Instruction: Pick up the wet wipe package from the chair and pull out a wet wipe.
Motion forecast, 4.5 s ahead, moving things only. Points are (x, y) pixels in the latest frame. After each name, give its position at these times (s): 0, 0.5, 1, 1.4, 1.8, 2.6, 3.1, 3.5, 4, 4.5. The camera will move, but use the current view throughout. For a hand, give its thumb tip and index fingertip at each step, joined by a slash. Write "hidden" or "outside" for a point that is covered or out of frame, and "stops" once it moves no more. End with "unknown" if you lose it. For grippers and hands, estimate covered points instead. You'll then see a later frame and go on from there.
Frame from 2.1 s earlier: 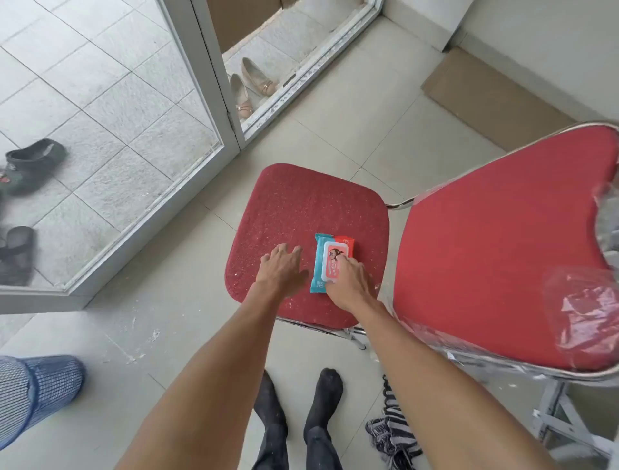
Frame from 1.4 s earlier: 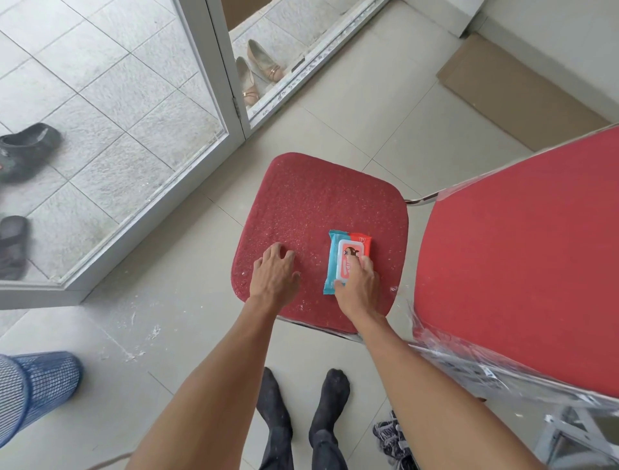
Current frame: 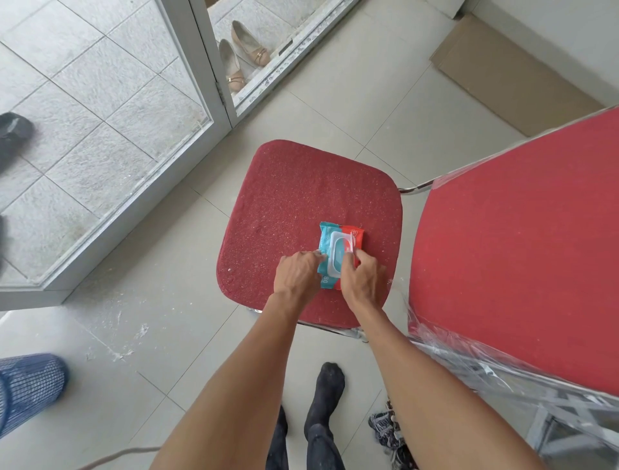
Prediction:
white wet wipe: hidden hidden hidden hidden hidden (349, 251) (377, 273) (358, 268) hidden hidden
left hand: (314, 268)/(322, 255) (321, 271)/(324, 249) (316, 268)/(324, 256) (335, 262)/(338, 253) (334, 266)/(340, 249) (337, 270)/(337, 256) (333, 272)/(343, 252) (335, 275)/(342, 256) (330, 280)/(337, 255) (331, 279)/(337, 260)
right hand: (349, 251)/(345, 263) (351, 275)/(355, 277) (349, 256)/(346, 257) (342, 253)/(356, 247) (348, 257)/(362, 248) (349, 253)/(375, 244) (382, 264)/(387, 259) (361, 270)/(356, 253) (336, 271)/(339, 254) (336, 267)/(338, 257)

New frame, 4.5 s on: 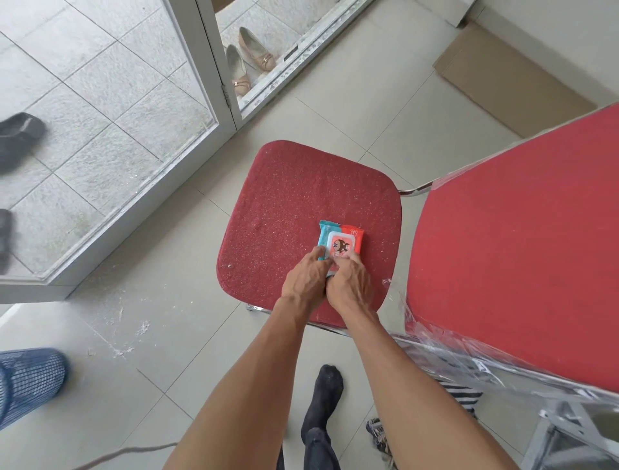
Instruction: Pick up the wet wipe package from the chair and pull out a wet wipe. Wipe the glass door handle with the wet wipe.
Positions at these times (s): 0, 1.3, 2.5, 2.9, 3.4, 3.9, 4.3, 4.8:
teal and red wet wipe package: (339, 252) (342, 374) hidden hidden hidden hidden hidden hidden
left hand: (328, 277)/(334, 259) outside unknown
right hand: (334, 265)/(336, 255) outside unknown

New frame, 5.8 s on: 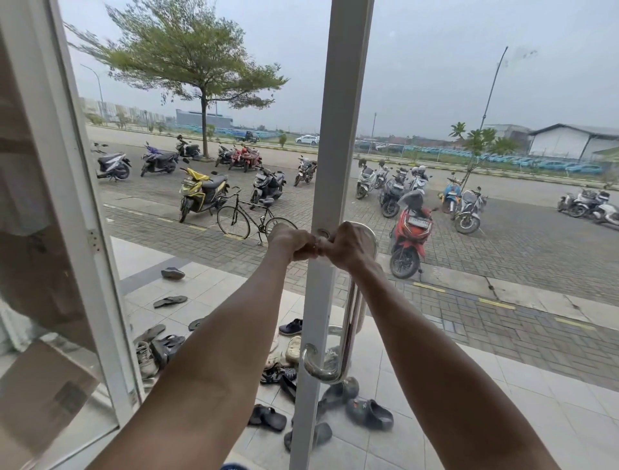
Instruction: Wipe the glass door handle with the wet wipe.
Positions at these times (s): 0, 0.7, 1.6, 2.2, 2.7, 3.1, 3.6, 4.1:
left hand: (323, 244)/(313, 244) (317, 245)/(315, 243) (323, 243)/(314, 242) (320, 240)/(309, 236) (321, 239)/(312, 239) (323, 238)/(310, 237) (320, 245)/(309, 244) (322, 233)/(315, 230)
right hand: (315, 237)/(330, 251) (319, 242)/(322, 246) (323, 240)/(326, 248) (320, 235)/(321, 244) (310, 236)/(321, 241) (309, 234)/(321, 247) (308, 237)/(325, 244) (307, 233)/(316, 247)

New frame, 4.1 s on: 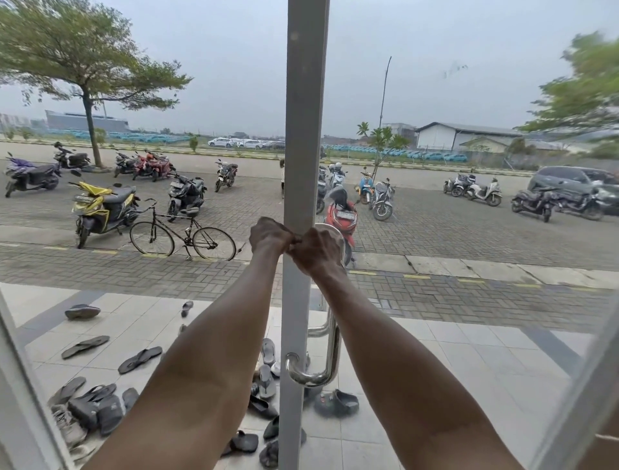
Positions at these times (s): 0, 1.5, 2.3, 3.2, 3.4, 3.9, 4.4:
white wet wipe: hidden (305, 253) (314, 259) (332, 271) (329, 265) (338, 290) (339, 289)
left hand: (301, 237)/(291, 236) (292, 246)/(304, 245) stops
right hand: (290, 240)/(300, 253) (301, 256)/(302, 257) (316, 263)/(319, 247) (323, 275)/(337, 271) (324, 267)/(334, 264) (326, 286)/(336, 295) (326, 286)/(336, 295)

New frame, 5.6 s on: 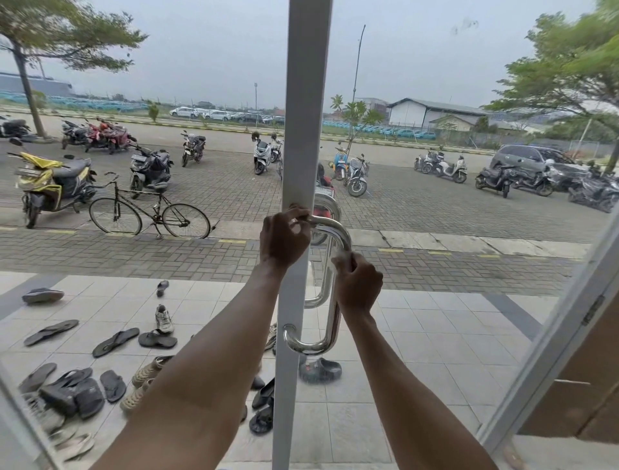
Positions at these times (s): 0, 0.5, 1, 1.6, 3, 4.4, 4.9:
white wet wipe: (343, 259) (337, 300) (340, 284) (340, 284) (332, 327) (335, 307) (343, 246)
left hand: (301, 221)/(309, 211) (323, 222)/(310, 211) stops
right hand: (338, 253)/(340, 265) (332, 298)/(336, 303) (330, 281)/(335, 287) (333, 279)/(338, 288) (326, 323)/(330, 331) (327, 302)/(332, 308) (335, 243)/(340, 249)

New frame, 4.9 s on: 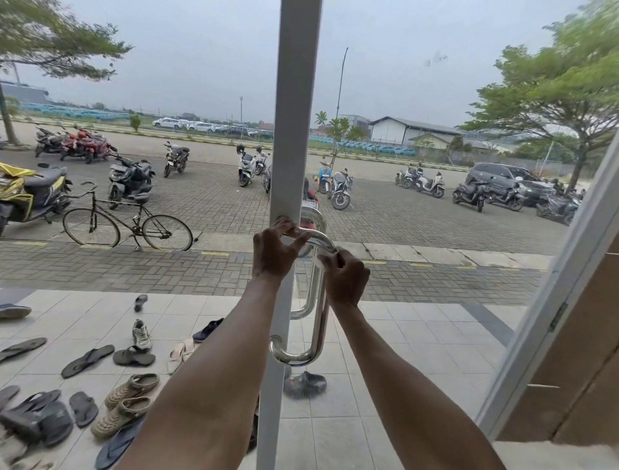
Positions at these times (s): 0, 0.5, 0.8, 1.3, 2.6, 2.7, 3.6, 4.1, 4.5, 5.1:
white wet wipe: (329, 257) (316, 240) (311, 235) (303, 235) (315, 237) (313, 236) (283, 224) stops
left hand: (312, 230)/(300, 228) (309, 232)/(296, 224) (306, 233)/(297, 227) (299, 236)/(299, 224) (304, 246)/(320, 230) (304, 246)/(317, 228) (280, 230)/(279, 226) (283, 219)/(281, 227) (289, 213)/(280, 225) (285, 218)/(283, 224)
right hand: (321, 253)/(326, 259) (312, 239)/(314, 242) (312, 235)/(310, 239) (298, 238)/(311, 216) (320, 262)/(326, 262) stops

